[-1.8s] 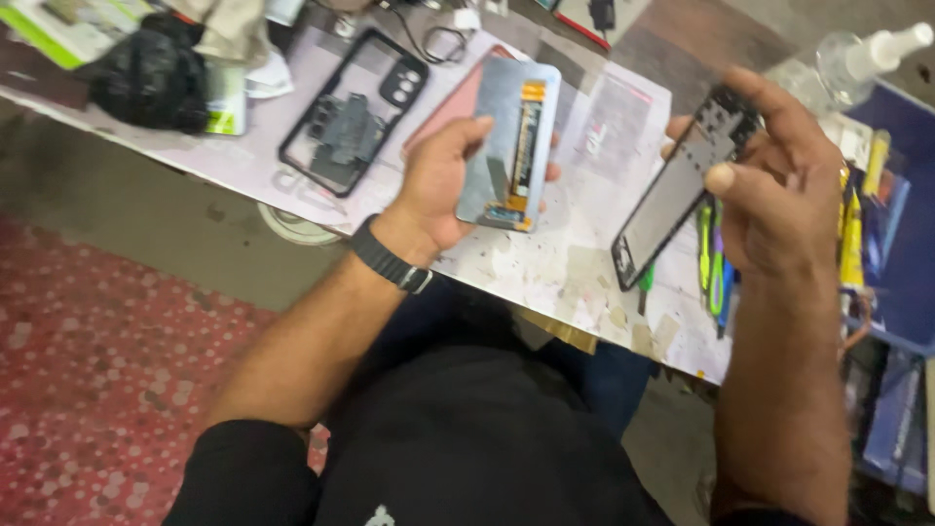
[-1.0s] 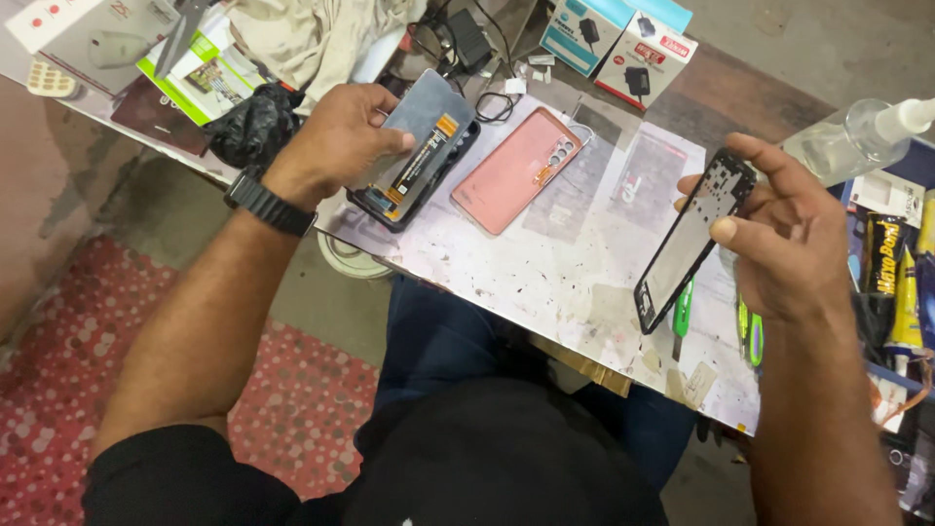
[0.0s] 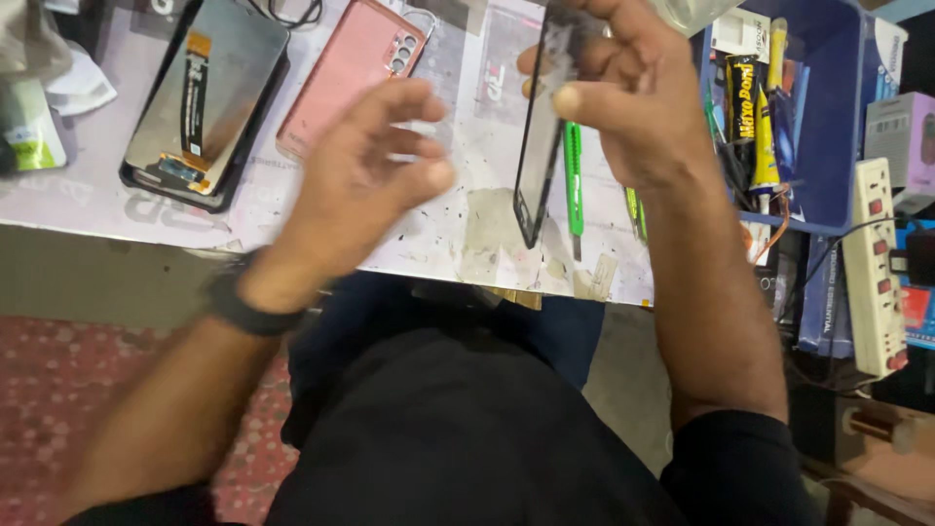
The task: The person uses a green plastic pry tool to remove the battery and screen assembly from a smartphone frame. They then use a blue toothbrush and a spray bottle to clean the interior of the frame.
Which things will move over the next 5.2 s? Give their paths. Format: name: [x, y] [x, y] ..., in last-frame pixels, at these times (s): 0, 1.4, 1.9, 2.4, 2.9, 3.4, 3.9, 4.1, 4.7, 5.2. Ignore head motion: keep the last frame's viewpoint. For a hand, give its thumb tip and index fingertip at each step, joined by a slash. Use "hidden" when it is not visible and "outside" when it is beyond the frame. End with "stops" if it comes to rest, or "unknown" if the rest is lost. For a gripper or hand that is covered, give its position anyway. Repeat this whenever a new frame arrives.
black smartphone frame: [544, 124] [554, 108] [556, 122] [559, 136] [569, 161] [572, 170] [577, 150] [580, 153] [586, 140] [582, 135]
left hand: [448, 174]/[434, 92] [513, 61]/[600, 74] [516, 77]/[603, 89] [509, 94]/[610, 100] [522, 120]/[619, 122] [531, 119]/[614, 123] [557, 143]/[532, 108] [553, 149]/[532, 114] [562, 168]/[558, 109] [567, 152]/[544, 102]
right hand: [554, 101]/[556, 1] [566, 210]/[558, 196] [582, 218]/[567, 196] [618, 228]/[597, 194] [637, 229]/[608, 206] [620, 216]/[598, 197] [607, 196]/[593, 176] [613, 202]/[599, 181] [636, 210]/[612, 171] [603, 221]/[603, 162]

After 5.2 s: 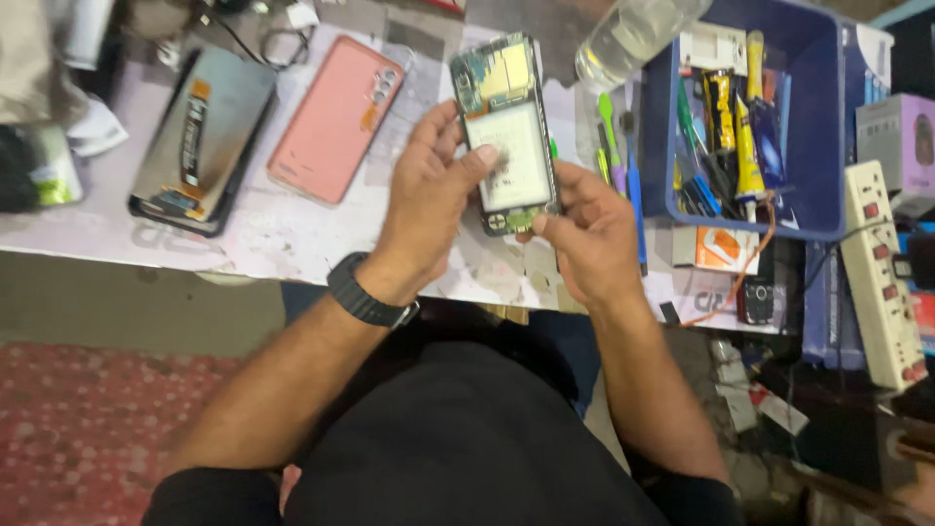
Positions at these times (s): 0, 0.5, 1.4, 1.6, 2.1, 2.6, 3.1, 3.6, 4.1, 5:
black smartphone frame: [505, 136] [469, 140] [502, 91] [499, 87] [482, 78] [478, 67] [480, 68] [475, 99] [479, 139] [451, 162]
green utility knife: [555, 152] [555, 152] [555, 152] [555, 152] [555, 152] [555, 152] [555, 152] [555, 152] [563, 168] [547, 186]
left hand: [484, 151]/[468, 106] [428, 107]/[505, 104] [417, 22]/[553, 57] [415, 18]/[547, 54] [393, 27]/[519, 52] [377, 21]/[508, 39] [384, 27]/[510, 45] [466, 103]/[501, 72] [474, 141]/[504, 119] [442, 154]/[478, 147]
right hand: [536, 221]/[535, 162] [503, 238]/[526, 192] [598, 168]/[615, 160] [600, 159]/[614, 151] [599, 172]/[611, 166] [599, 169]/[610, 165] [600, 170]/[611, 166] [586, 176]/[607, 159] [581, 186]/[603, 158] [672, 169]/[667, 159]

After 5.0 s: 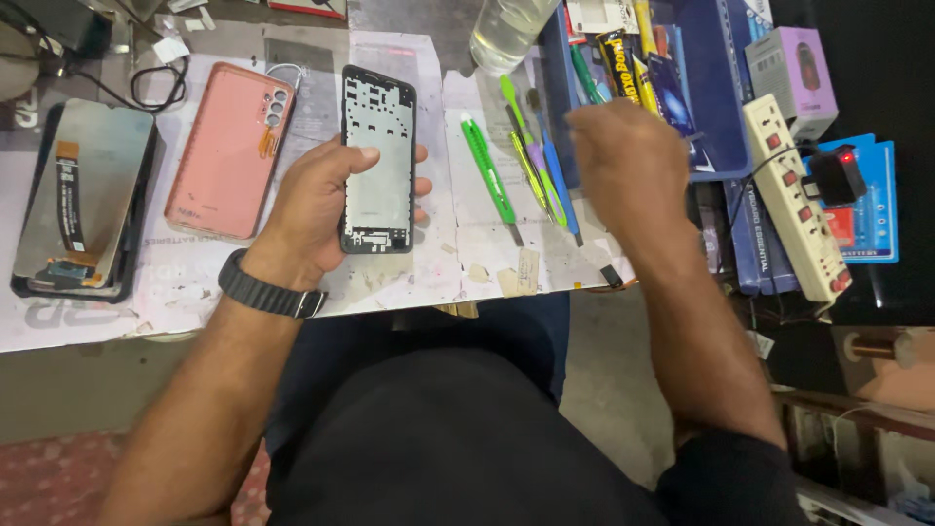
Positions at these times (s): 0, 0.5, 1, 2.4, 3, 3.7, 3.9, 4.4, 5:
black smartphone frame: [378, 159] [311, 142] [299, 140] [300, 87] [291, 52] [317, 71] [306, 71] [367, 117] [363, 141]
blue toothbrush: [555, 168] [527, 155] [499, 142] [413, 209] [414, 191] [381, 231] [394, 218] [424, 235] [370, 162]
left hand: [368, 153]/[402, 140] [268, 112]/[352, 112] [248, 109]/[331, 105] [230, 70]/[340, 72] [248, 64]/[337, 36] [247, 76]/[361, 51] [234, 74]/[359, 49] [251, 66]/[407, 85] [254, 63]/[411, 105]
right hand: [583, 128]/[576, 119] [493, 123]/[498, 126] [506, 103]/[508, 52] [425, 228]/[402, 193] [425, 226]/[406, 197] [415, 240]/[396, 222] [417, 239]/[403, 209] [470, 241]/[422, 224] [378, 171]/[353, 169]

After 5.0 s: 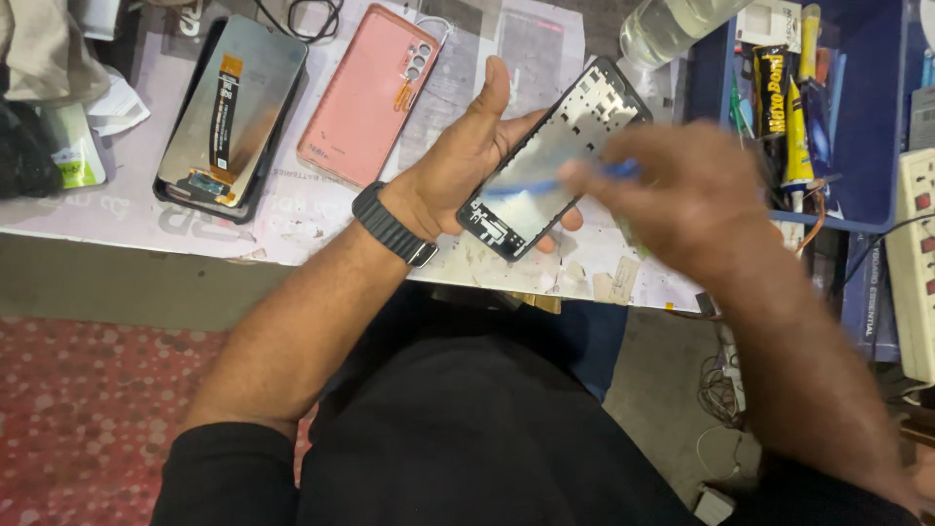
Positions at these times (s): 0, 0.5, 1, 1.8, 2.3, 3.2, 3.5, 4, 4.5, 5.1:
black smartphone frame: [554, 158] [560, 187] [556, 213] [542, 196] [536, 201] [517, 206] [517, 203] [529, 206] [543, 192] [548, 189]
blue toothbrush: [558, 181] [636, 136] [633, 153] [623, 136] [629, 141] [645, 194] [642, 198] [648, 206] [642, 204] [630, 226]
left hand: [486, 68]/[602, 128] [500, 88]/[615, 145] [506, 122]/[609, 166] [559, 199]/[587, 151] [547, 214]/[576, 157] [532, 224]/[567, 167] [526, 222]/[564, 167] [542, 230]/[580, 174] [551, 213]/[586, 161] [546, 177]/[587, 151]
right hand: [567, 193]/[546, 186] [631, 141]/[626, 130] [673, 129]/[643, 137] [641, 166]/[645, 135] [645, 176]/[650, 143] [664, 212]/[664, 181] [677, 218]/[664, 193] [695, 201]/[674, 189] [684, 214]/[668, 196] [646, 239]/[630, 235]

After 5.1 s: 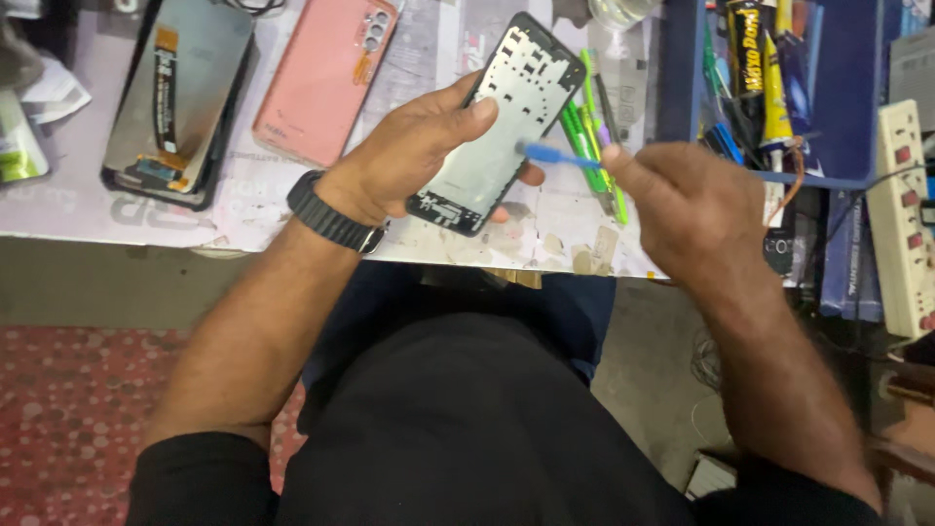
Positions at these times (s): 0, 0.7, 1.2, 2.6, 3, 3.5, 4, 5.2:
black smartphone frame: [497, 124] [492, 94] [495, 73] [536, 146] [531, 174] [529, 177] [522, 180] [507, 167]
blue toothbrush: [587, 162] [545, 206] [538, 204] [523, 210] [536, 196] [533, 212] [580, 147] [600, 120]
left hand: [490, 107]/[537, 84] [470, 67]/[521, 39] [453, 37]/[538, 44] [467, 58]/[574, 100] [480, 81]/[579, 130] [484, 97]/[579, 135] [481, 102]/[577, 143] [472, 103]/[559, 137]
right hand: [604, 176]/[587, 172] [582, 215]/[556, 196] [563, 216]/[546, 193] [564, 198]/[529, 191] [570, 179]/[542, 174] [557, 193]/[534, 181] [586, 136]/[574, 132] [616, 142]/[615, 113]

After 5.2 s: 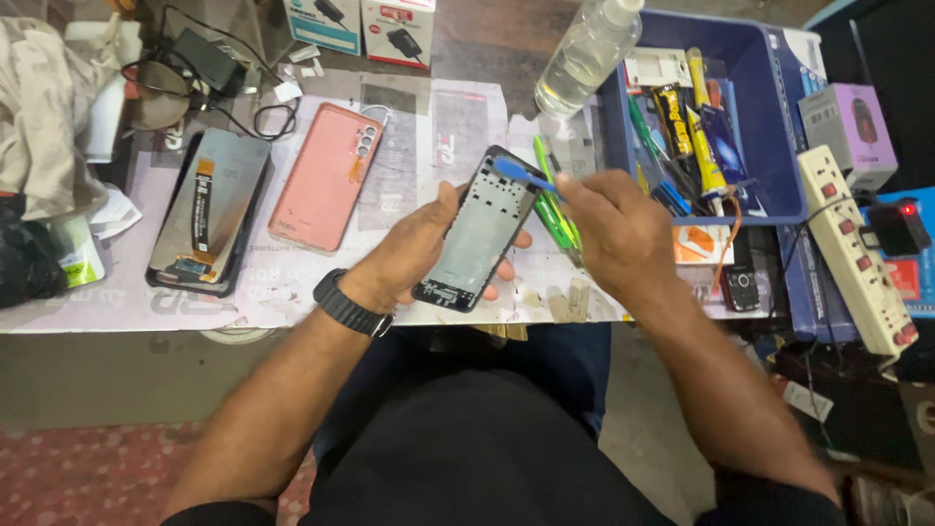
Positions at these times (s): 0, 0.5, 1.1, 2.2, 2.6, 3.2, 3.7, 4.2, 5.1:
black smartphone frame: [479, 229] [487, 234] [482, 236] [496, 245] [494, 237] [462, 178] [439, 153] [382, 110] [363, 94]
blue toothbrush: [548, 186] [558, 181] [584, 215] [587, 200] [531, 287] [553, 288] [551, 244] stops
clear spray bottle: [587, 56] [587, 56] [587, 56] [587, 56] [587, 56] [587, 56] [587, 56] [566, 163] [483, 197]
left hand: [443, 183]/[522, 202] [455, 195]/[525, 208] [457, 207]/[519, 204] [468, 207]/[538, 224] [463, 201]/[531, 209] [414, 149]/[490, 147] [391, 108]/[468, 116] [310, 66]/[420, 72] [286, 62]/[394, 50]
right hand: [568, 200]/[560, 179] [583, 202]/[575, 180] [605, 228]/[588, 224] [591, 229]/[584, 230] [578, 273]/[568, 267] [571, 303]/[564, 283] [592, 70]/outside [600, 182]/[595, 27] [500, 236]/[511, 137]

